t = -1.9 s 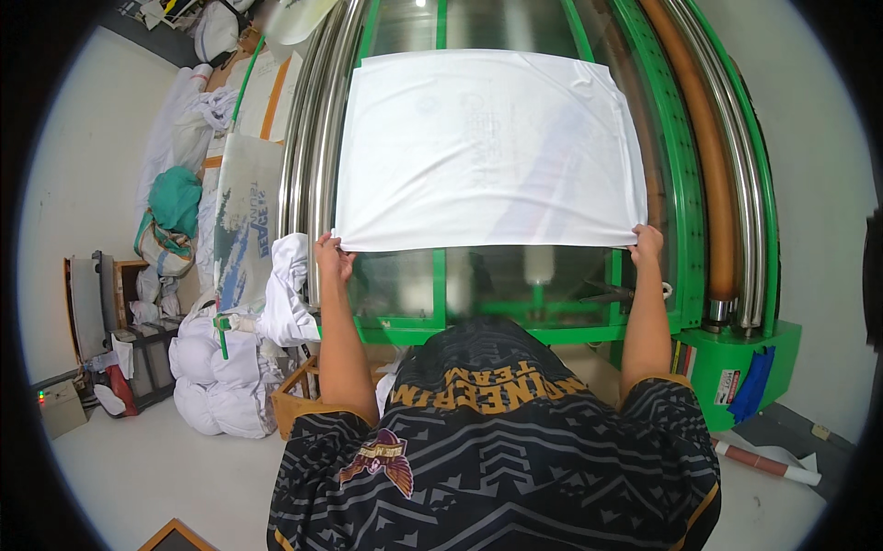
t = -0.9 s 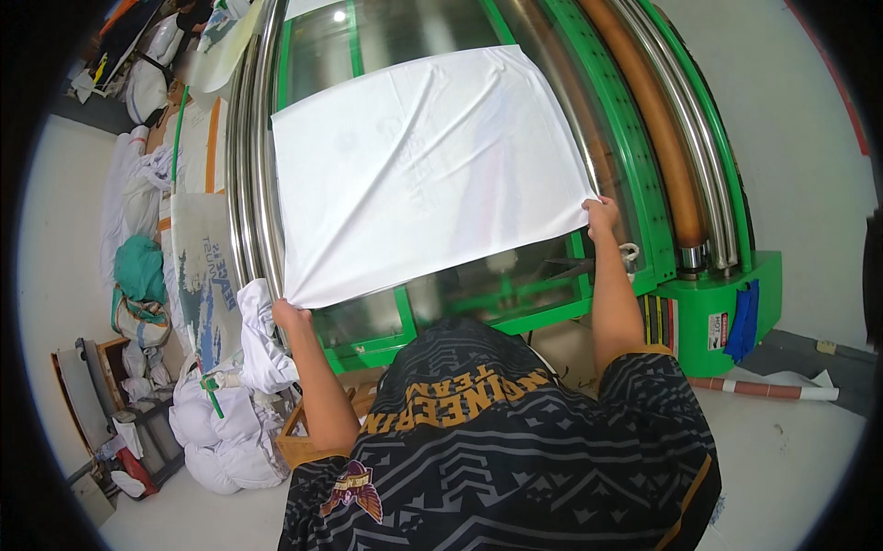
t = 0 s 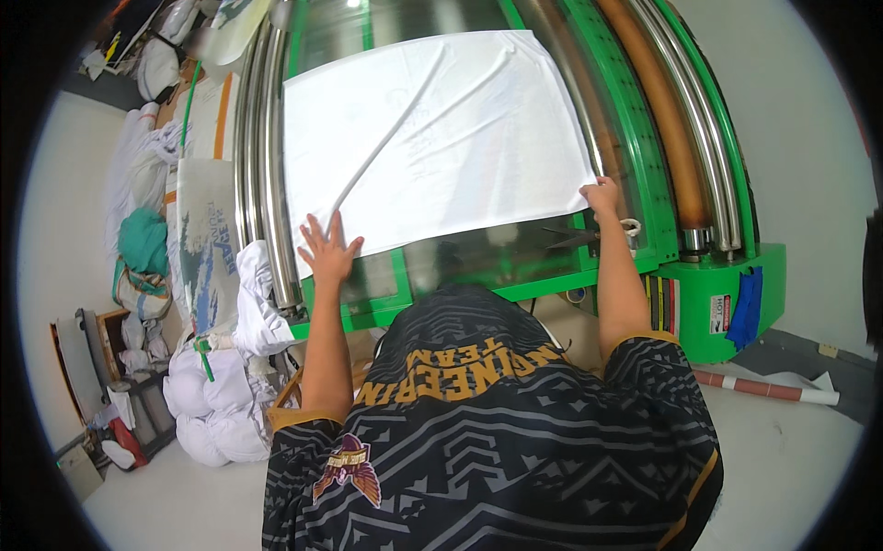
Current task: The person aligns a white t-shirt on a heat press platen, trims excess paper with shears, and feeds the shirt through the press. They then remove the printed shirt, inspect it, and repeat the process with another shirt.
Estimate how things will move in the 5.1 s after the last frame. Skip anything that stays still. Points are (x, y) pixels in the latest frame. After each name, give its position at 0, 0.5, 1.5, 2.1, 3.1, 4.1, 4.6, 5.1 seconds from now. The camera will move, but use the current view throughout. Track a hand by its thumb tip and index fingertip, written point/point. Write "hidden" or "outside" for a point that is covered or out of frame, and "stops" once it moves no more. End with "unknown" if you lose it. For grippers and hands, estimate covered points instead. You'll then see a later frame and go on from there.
white fabric shirt panel: (435, 141) (425, 143) (422, 141) (428, 145) (429, 160) (437, 145) (435, 138) (430, 133)
left hand: (363, 240)/(338, 214) (342, 260)/(340, 259) (319, 258)/(315, 259) (326, 271)/(321, 265) (324, 280)/(313, 288) (291, 100)/(294, 99) (287, 85)/(289, 80) (287, 82)/(286, 78)
right hand: (581, 189)/(592, 180) (582, 187)/(589, 181) (586, 182)/(590, 179) (595, 181)/(597, 182) (600, 199)/(606, 192) (537, 55)/(538, 52) (541, 50)/(544, 45) (497, 59)/(499, 43)

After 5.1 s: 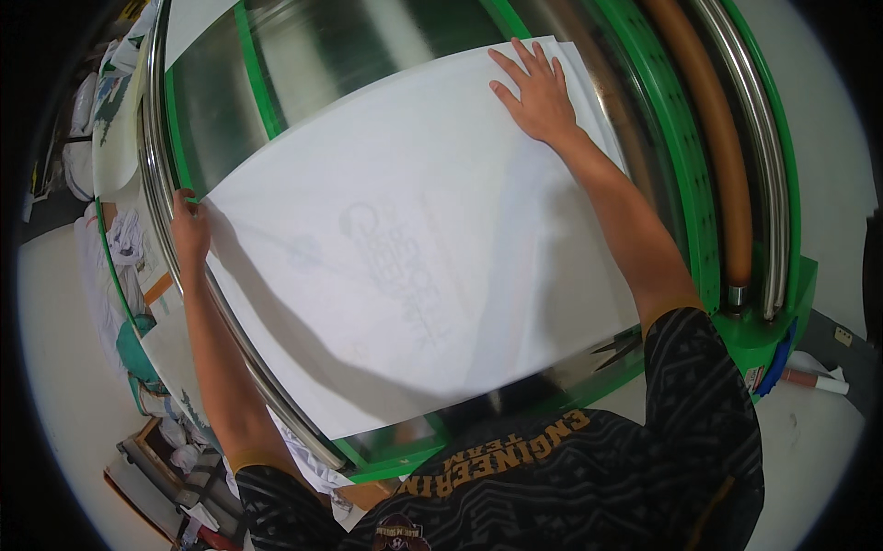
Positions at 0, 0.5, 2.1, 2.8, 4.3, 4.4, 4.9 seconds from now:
white fabric shirt panel: (421, 234) (430, 230) (427, 243) (427, 253) (445, 264) stops
left hand: (198, 205)/(195, 197) (219, 200)/(207, 185) (329, 382)/(329, 385) (335, 396)/(335, 402) (272, 315)/(242, 300) (272, 315)/(242, 301) (294, 327)/(263, 311)
right hand: (493, 84)/(490, 52) (518, 132)/(519, 93) (628, 227)/(622, 217) (632, 233)/(634, 224) (653, 249)/(666, 248) stops

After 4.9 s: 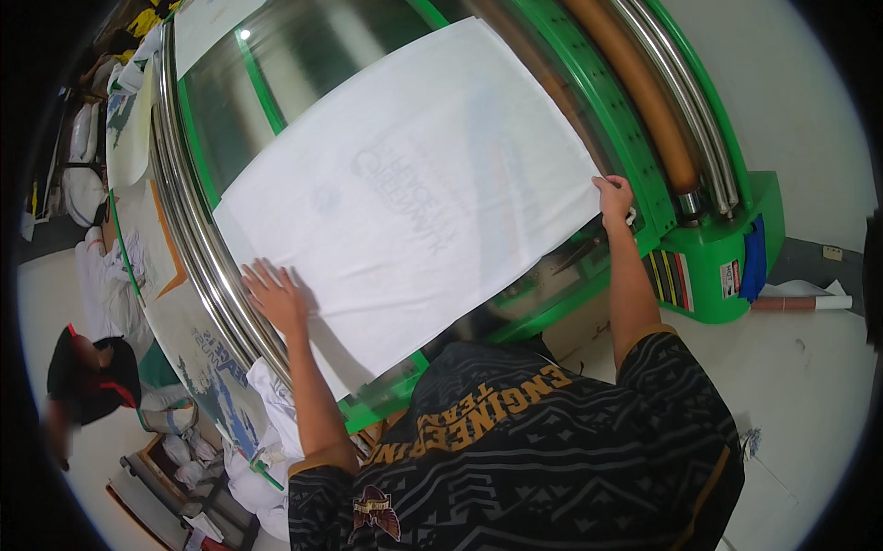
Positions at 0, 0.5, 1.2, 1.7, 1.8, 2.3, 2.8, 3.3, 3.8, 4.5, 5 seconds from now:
white fabric shirt panel: (407, 196) (388, 183) (379, 187) (377, 194) (379, 187) (378, 191) (382, 194) (385, 192) (391, 189) (397, 180) (444, 157)
left hand: (283, 268)/(257, 257) (287, 258)/(267, 241) (323, 336)/(320, 345) (310, 334)/(311, 344) (307, 335)/(309, 344) (319, 340)/(314, 345) (324, 346)/(318, 348) (326, 341)/(321, 342) (336, 341)/(320, 345) (347, 318)/(319, 307) (352, 309)/(321, 302)
right hand: (595, 177)/(608, 178) (564, 177)/(571, 172) (564, 168)/(569, 168) (560, 168)/(565, 168) (564, 166)/(568, 165) (569, 173)/(572, 171) (569, 173)/(572, 173) (567, 174)/(571, 171) (581, 179)/(586, 171) (497, 164)/(495, 131) (535, 143)/(536, 113)

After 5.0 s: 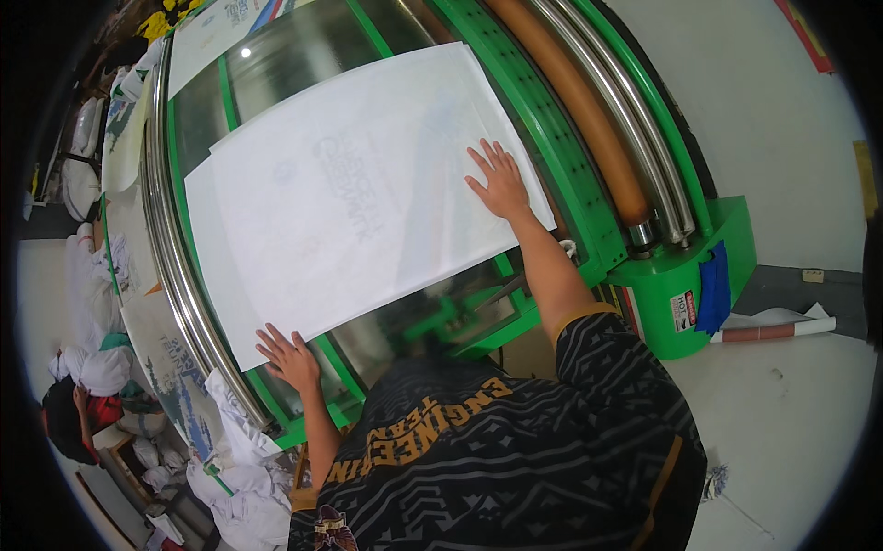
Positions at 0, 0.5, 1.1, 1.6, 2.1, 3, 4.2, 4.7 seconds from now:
white fabric shirt panel: (379, 193) (364, 199) (355, 203) (368, 218) (368, 220) (388, 192) (450, 176) (461, 176)
printed transfer paper sheet: (214, 269) (222, 280) (222, 282) (213, 288) (220, 294) (229, 286) (285, 253) (298, 257)
white-handled shears: (545, 259) (545, 259) (532, 264) (515, 294) (534, 335) (724, 286) stops
left hand: (295, 332)/(268, 323) (301, 354)/(273, 344) (304, 356)/(279, 342) (313, 335)/(290, 323) (328, 337)/(308, 315) (380, 272)/(351, 251) (425, 241)/(397, 221) (414, 268)/(392, 242)
right hand: (469, 178)/(471, 148) (472, 179)/(476, 149) (548, 262)/(560, 244) (532, 300)/(535, 284) (539, 342)/(554, 336) (722, 281)/(730, 290) (550, 202)/(554, 184) (557, 218)/(566, 196)

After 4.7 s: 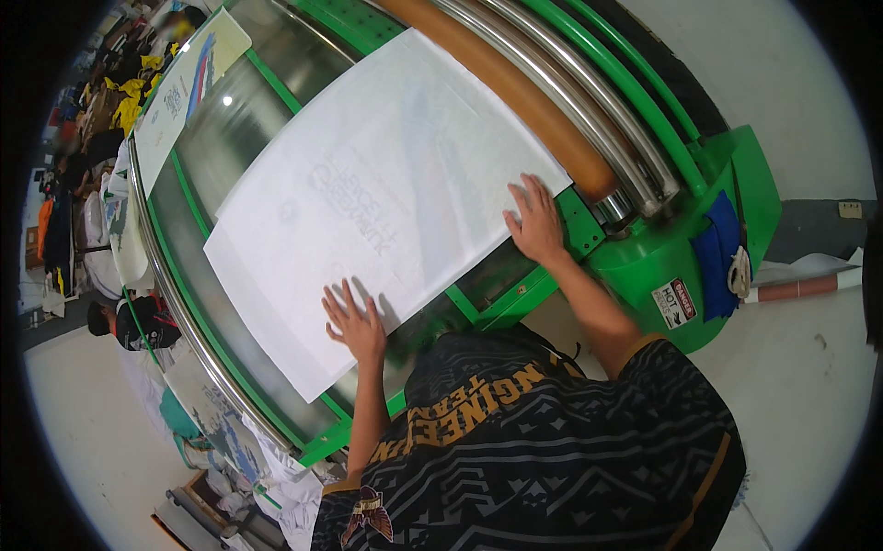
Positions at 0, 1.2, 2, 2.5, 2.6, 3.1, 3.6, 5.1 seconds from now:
printed transfer paper sheet: (255, 324) (259, 333) (258, 329) (253, 316) (252, 315) (250, 311) (254, 317) (247, 262)
left hand: (370, 299)/(344, 280) (362, 336)/(347, 324) (364, 337)/(349, 326) (370, 343)/(352, 332) (371, 345)/(353, 334) (371, 346)/(351, 335) (372, 345)/(353, 333) (368, 109)/(361, 87)
right hand: (507, 211)/(511, 184) (501, 233)/(507, 214) (494, 222)/(503, 198) (441, 104)/(458, 77) (444, 101)/(462, 75) (431, 89)/(444, 64) (470, 208)/(473, 177) (437, 241)/(431, 209)

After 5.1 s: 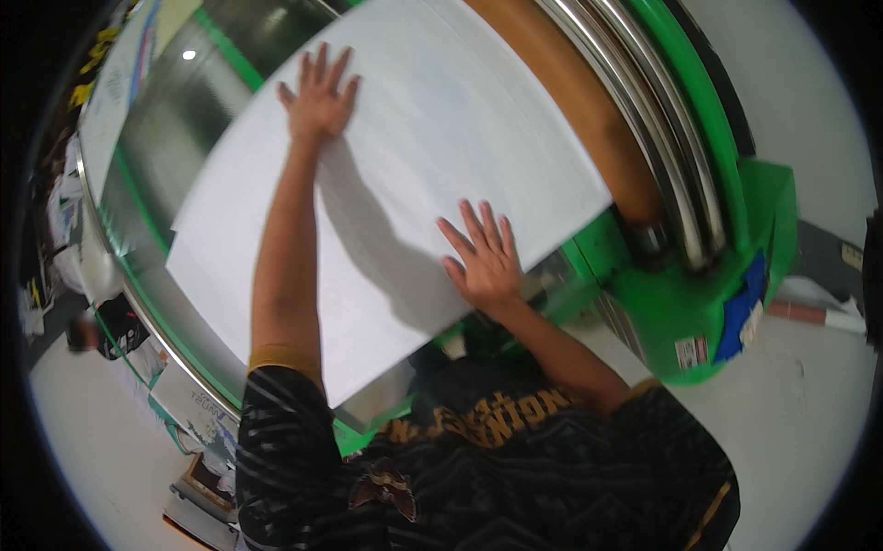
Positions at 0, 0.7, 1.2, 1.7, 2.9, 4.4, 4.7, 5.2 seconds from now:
white fabric shirt panel: (393, 186) (400, 197) (388, 206) (388, 204) (378, 203) (360, 207) (348, 208) (348, 208)
printed transfer paper sheet: (221, 306) (247, 352) (256, 374) (253, 377) (249, 375) (246, 356) stops
left hand: (357, 77)/(347, 48) (369, 240)/(354, 206) (364, 314)/(341, 291) (364, 309)/(341, 286) (365, 325)/(339, 306) (336, 378)/(314, 372) (306, 408)/(289, 406) (309, 415)/(294, 412)
right hand: (450, 257)/(444, 220) (545, 243)/(570, 208) (560, 225)/(586, 197) (566, 223)/(590, 197) (507, 277)/(514, 247) (505, 286)/(514, 261) (456, 323)/(467, 314) (440, 322)/(463, 354)

